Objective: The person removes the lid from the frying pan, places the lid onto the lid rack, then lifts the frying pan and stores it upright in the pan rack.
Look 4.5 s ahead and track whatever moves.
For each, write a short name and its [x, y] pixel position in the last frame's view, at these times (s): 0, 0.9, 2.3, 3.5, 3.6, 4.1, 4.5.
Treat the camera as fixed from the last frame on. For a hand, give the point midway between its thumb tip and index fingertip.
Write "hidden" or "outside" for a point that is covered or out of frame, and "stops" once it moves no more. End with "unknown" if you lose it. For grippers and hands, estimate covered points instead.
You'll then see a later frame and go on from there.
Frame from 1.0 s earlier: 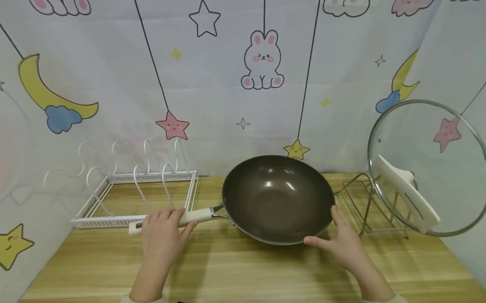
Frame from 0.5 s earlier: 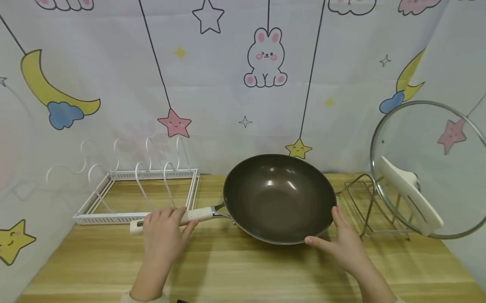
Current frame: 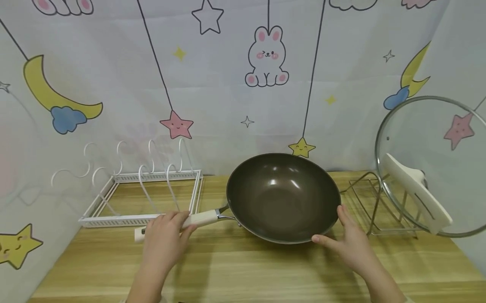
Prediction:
left hand: [190, 218] [188, 226] [186, 245] [190, 252] [191, 254] [198, 268] [204, 272]
right hand: [320, 218] [322, 217] [318, 216] [315, 211] stops

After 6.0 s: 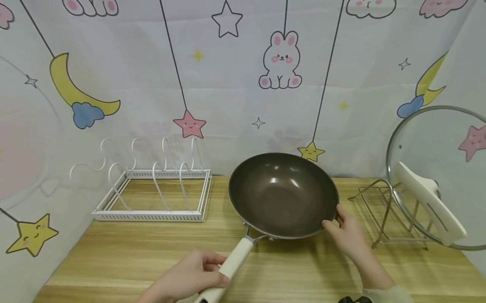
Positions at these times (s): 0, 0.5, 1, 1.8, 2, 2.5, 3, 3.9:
left hand: [227, 271] [235, 272] [242, 276] [260, 282] [266, 284] [272, 289] [274, 288] [278, 288]
right hand: [325, 209] [327, 206] [328, 202] [324, 191] [323, 189] [322, 187] stops

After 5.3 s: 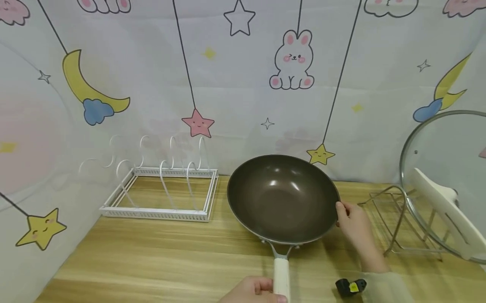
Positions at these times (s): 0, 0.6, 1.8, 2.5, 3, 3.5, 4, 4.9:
right hand: [333, 200] [330, 202] [331, 201] [331, 202] [321, 211] [313, 223] [305, 229] [293, 245]

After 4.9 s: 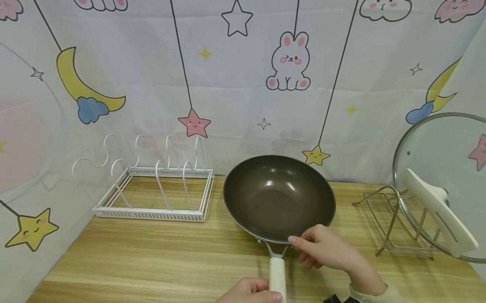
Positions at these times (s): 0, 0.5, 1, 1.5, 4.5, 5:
right hand: [288, 245] [286, 250] [283, 251] [279, 255] [261, 241] [261, 241]

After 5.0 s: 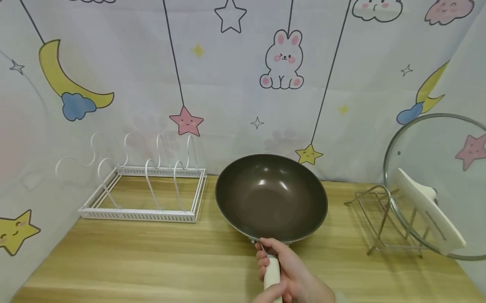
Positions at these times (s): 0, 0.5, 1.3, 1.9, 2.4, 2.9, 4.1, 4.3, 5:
frying pan with cream handle: [271, 204] [272, 204] [273, 204] [272, 205] [272, 205] [272, 202] [275, 195] [275, 194] [275, 189]
right hand: [254, 242] [254, 242] [254, 241] [252, 242] [250, 244] [247, 239] [248, 237] [249, 235] [247, 231]

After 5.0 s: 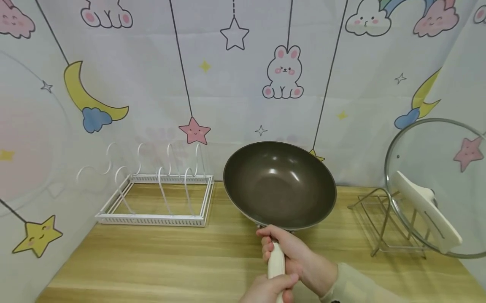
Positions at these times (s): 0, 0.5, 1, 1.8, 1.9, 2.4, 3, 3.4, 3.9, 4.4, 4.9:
frying pan with cream handle: [279, 191] [280, 188] [278, 187] [278, 181] [277, 180] [276, 179] [272, 175] [271, 175] [271, 173] [269, 171] [268, 171]

